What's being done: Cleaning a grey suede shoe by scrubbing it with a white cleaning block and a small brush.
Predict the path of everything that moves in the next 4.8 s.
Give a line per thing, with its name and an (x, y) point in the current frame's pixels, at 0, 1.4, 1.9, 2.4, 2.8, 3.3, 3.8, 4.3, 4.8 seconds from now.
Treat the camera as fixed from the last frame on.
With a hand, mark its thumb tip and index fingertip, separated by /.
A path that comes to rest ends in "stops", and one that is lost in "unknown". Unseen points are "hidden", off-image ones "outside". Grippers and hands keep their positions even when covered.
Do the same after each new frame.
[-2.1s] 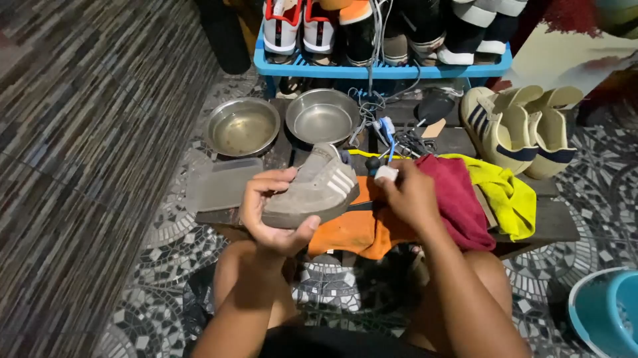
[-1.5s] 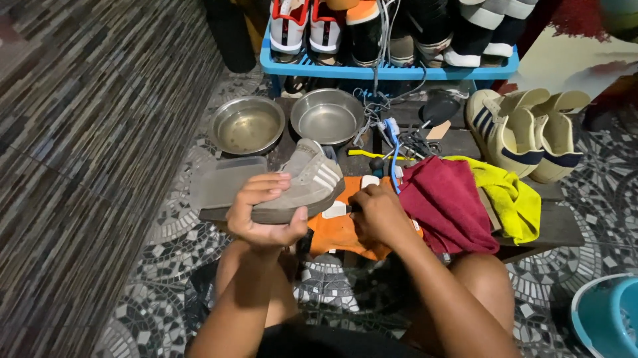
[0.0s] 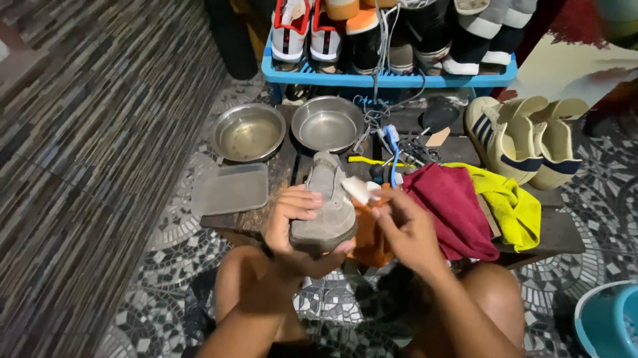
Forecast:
small white-headed brush with black handle: (359, 191) (352, 189) (360, 181) (356, 200) (362, 195) (369, 193) (353, 207) (371, 188) (363, 192)
left hand: (358, 244)/(315, 224) (355, 248)/(312, 228) (352, 245)/(310, 224) (352, 246)/(313, 226) (356, 250)/(315, 226) (359, 248)/(307, 231) (359, 243)/(303, 226) (354, 241)/(300, 226) (347, 239)/(294, 222)
right hand: (376, 211)/(373, 194) (368, 200)/(363, 184) (382, 201)/(379, 181) (375, 220)/(367, 206) (385, 218)/(374, 200) (391, 216)/(381, 197) (368, 229)/(365, 204) (385, 212)/(384, 193) (378, 211)/(369, 198)

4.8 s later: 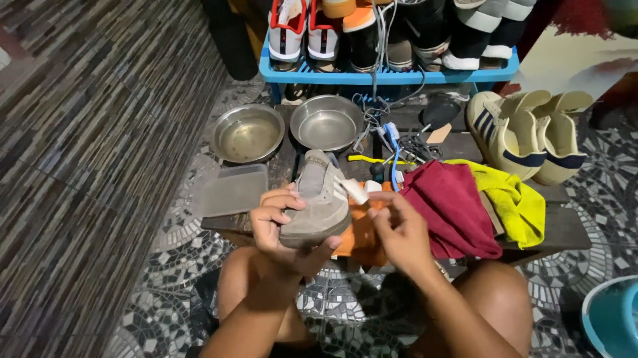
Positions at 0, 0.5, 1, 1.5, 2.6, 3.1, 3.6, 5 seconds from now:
small white-headed brush with black handle: (357, 193) (366, 201) (359, 207) (361, 193) (365, 183) (344, 179) (345, 200) (333, 229)
left hand: (344, 240)/(292, 224) (363, 248)/(306, 223) (361, 246)/(302, 225) (368, 248)/(307, 233) (343, 241)/(291, 227) (347, 246)/(296, 230) (348, 247)/(294, 229) (358, 252)/(306, 229)
right hand: (378, 210)/(368, 197) (388, 220)/(382, 208) (382, 233)/(376, 208) (379, 214)/(376, 198) (381, 202)/(378, 181) (361, 196)/(358, 176) (365, 214)/(362, 190) (373, 246)/(352, 230)

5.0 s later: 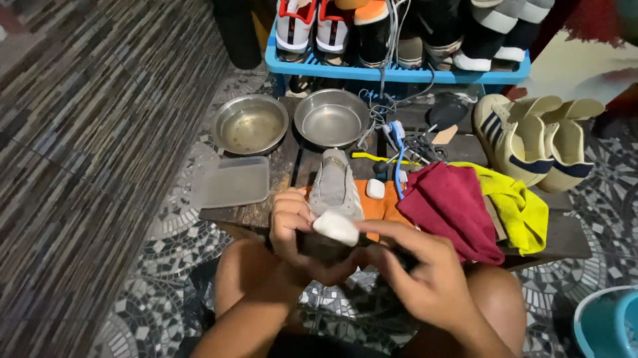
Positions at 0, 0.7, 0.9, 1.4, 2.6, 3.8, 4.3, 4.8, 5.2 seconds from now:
grey suede shoe with white stripes: (334, 199) (334, 206) (329, 202) (328, 201) (316, 197) (317, 198) (330, 212) stops
small white-headed brush with black handle: (339, 229) (370, 190) (358, 205) (368, 199) (363, 182) (389, 166) (371, 181) (355, 185) (388, 181)
left hand: (365, 255)/(311, 228) (363, 251)/(314, 229) (360, 245)/(306, 225) (367, 243)/(307, 227) (336, 234)/(282, 216) (340, 232)/(288, 221) (361, 260)/(300, 234) (362, 260)/(307, 232) (361, 255)/(308, 233)
right hand: (379, 248)/(358, 230) (393, 216)/(389, 193) (378, 216)/(367, 205) (395, 225)/(389, 201) (378, 203)/(374, 185) (402, 192)/(402, 175) (392, 199)/(382, 195) (373, 201)/(369, 194) (409, 199)/(401, 190)

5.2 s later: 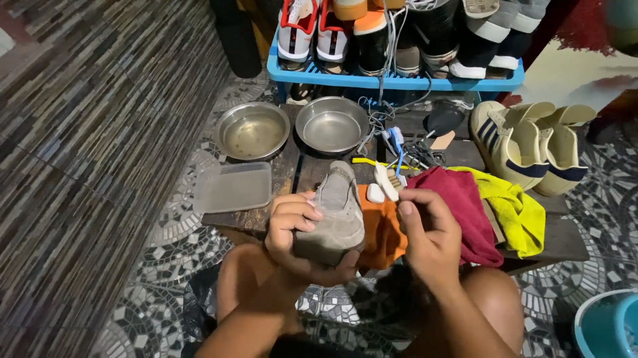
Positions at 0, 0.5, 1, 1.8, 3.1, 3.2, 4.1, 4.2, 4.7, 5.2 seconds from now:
grey suede shoe with white stripes: (332, 214) (328, 213) (331, 213) (330, 214) (329, 201) (331, 188) (334, 178) (333, 178) (331, 179) (328, 180)
small white-headed brush with black handle: (388, 183) (346, 218) (365, 190) (359, 207) (371, 173) (371, 158) (361, 173) (367, 166) (351, 187) (357, 186)
left hand: (364, 253)/(311, 232) (360, 252)/(307, 231) (362, 255)/(308, 233) (361, 255)/(309, 232) (342, 223)/(299, 200) (339, 197)/(303, 178) (332, 198)/(305, 179) (328, 197)/(302, 178) stops
right hand: (409, 200)/(401, 192) (372, 230)/(364, 222) (379, 209)/(384, 203) (377, 226)/(379, 215) (383, 191)/(386, 188) (382, 178)/(386, 173) (374, 187)/(371, 176) (376, 180)/(376, 170) (363, 199)/(361, 188) (369, 198)/(366, 188)

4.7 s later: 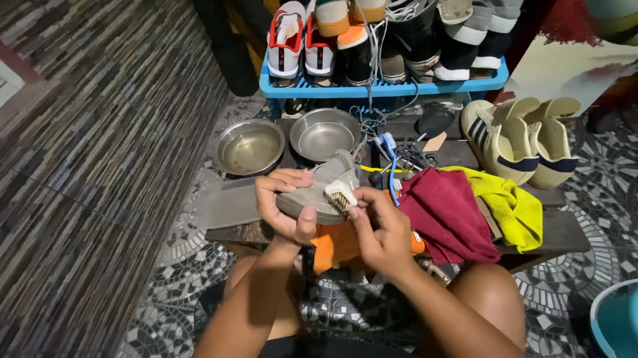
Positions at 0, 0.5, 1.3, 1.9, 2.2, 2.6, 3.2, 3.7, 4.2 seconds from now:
small white-headed brush with black handle: (341, 197) (347, 195) (360, 195) (348, 199) (356, 194) (344, 198) (357, 194) (359, 197) (354, 203)
left hand: (316, 211)/(292, 195) (312, 210)/(292, 195) (314, 213)/(293, 196) (329, 223)/(306, 204) (309, 213)/(290, 196) (314, 214)/(293, 197) (312, 214)/(291, 198) (305, 209)/(287, 195) (302, 209)/(284, 194)
right hand: (354, 208)/(351, 197) (360, 206)/(356, 196) (372, 202)/(370, 195) (358, 206)/(355, 198) (369, 202)/(366, 195) (356, 205)/(355, 198) (371, 201)/(367, 194) (372, 204)/(369, 197) (365, 210)/(363, 203)

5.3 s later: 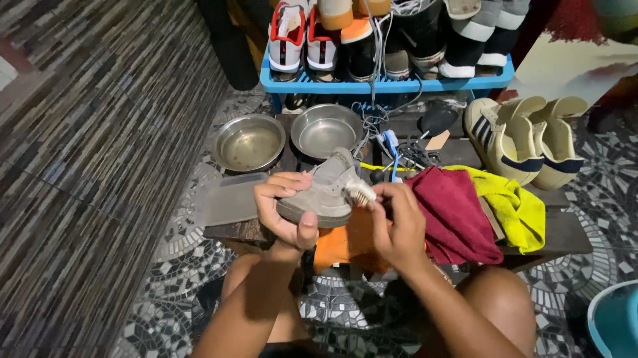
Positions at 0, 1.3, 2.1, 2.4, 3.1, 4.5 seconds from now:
small white-headed brush with black handle: (361, 193) (380, 200) (373, 207) (372, 203) (369, 206) (362, 196)
left hand: (314, 215)/(293, 199) (342, 224)/(309, 206) (341, 225)/(311, 206) (338, 224)/(309, 205) (333, 225)/(306, 204) (333, 222)/(306, 206)
right hand: (374, 199)/(373, 192) (382, 219)/(376, 188) (385, 223)/(373, 193) (378, 217)/(367, 189) (379, 221)/(368, 195) (370, 211)/(363, 185)

